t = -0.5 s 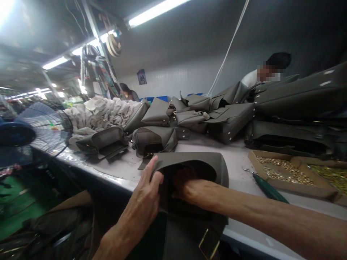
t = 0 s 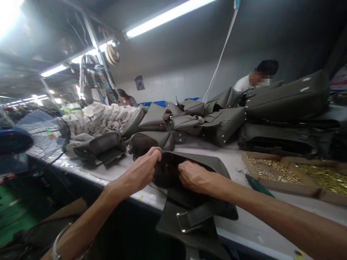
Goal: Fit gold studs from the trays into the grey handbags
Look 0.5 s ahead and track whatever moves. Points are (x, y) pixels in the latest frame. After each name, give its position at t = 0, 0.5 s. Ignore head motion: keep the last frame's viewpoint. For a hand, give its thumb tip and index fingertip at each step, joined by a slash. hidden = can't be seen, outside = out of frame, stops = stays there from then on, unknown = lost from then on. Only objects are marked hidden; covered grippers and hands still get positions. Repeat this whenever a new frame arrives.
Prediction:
grey handbag with buckle flap: (192, 195) (199, 185)
left hand: (149, 170)/(162, 163) (161, 161)/(172, 159)

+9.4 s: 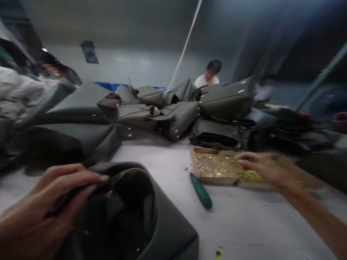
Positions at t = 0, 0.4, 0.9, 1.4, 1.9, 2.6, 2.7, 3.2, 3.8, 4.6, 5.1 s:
grey handbag with buckle flap: (128, 213) (130, 211) (107, 229) (110, 218) (109, 216) (114, 215) (112, 215) (108, 228) (114, 229) (100, 226) (99, 217)
gold stud post: hidden (205, 161) (99, 160) (104, 157) hidden hidden hidden (114, 159) (123, 156) hidden hidden
right hand: (235, 155)/(236, 159) (207, 161)/(203, 159) (91, 159)/(112, 156) (102, 156)/(114, 155) (103, 158)/(116, 160) (102, 153)/(123, 158) (98, 153)/(121, 156) (108, 162)/(119, 160) (122, 156)/(126, 157) (79, 200)/(82, 199) (95, 182)/(95, 184)

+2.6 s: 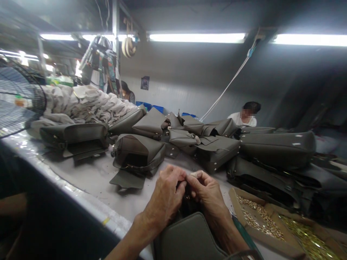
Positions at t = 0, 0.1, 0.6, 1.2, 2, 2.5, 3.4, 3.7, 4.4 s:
grey handbag with buckle flap: (190, 227) (190, 227) (189, 237) (189, 241) (180, 233) (178, 224) (179, 219) (180, 216) (177, 215)
left hand: (181, 180)/(186, 181) (182, 180)/(187, 180) (174, 186)/(186, 174) (167, 192)/(173, 186) (158, 180)/(160, 173) (166, 180)/(171, 178) (169, 180)/(174, 178) (171, 180)/(177, 180) (166, 185)/(168, 175)
right hand: (187, 173)/(192, 180) (185, 172)/(191, 178) (189, 181)/(192, 182) (197, 179)/(197, 181) (171, 204)/(172, 204) (172, 193)/(171, 194) (171, 191)/(177, 193) (172, 190)/(181, 193) (169, 189)/(174, 188)

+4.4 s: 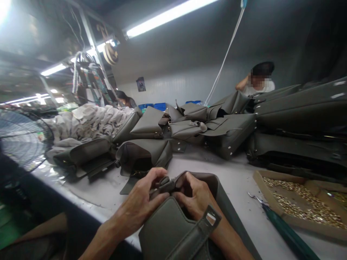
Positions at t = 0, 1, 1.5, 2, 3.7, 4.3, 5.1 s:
grey handbag with buckle flap: (187, 222) (189, 231) (184, 227) (188, 221) (183, 237) (183, 228) (181, 230)
left hand: (168, 190)/(169, 178) (168, 187)/(170, 180) (158, 173)/(164, 176) unknown
right hand: (176, 192)/(180, 190) (175, 185)/(173, 187) (173, 188)/(178, 186) (175, 183)/(176, 179) unknown

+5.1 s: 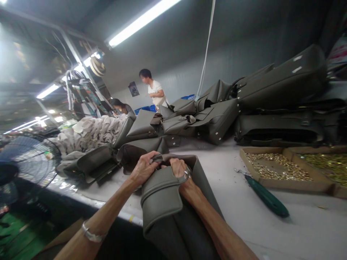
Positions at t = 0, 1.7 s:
grey handbag with buckle flap: (176, 206) (164, 230)
left hand: (160, 162)/(162, 160) (168, 182)/(160, 191)
right hand: (167, 168)/(167, 171) (172, 221)/(165, 189)

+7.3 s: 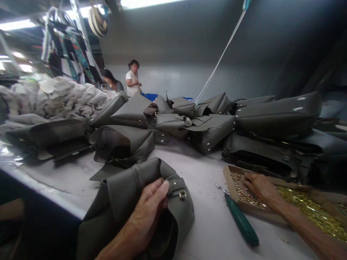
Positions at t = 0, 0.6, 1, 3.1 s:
grey handbag with buckle flap: (138, 213) (125, 225) (121, 229) hidden
left hand: (171, 182)/(171, 191) (168, 178)/(172, 187) (163, 178)/(170, 184) unknown

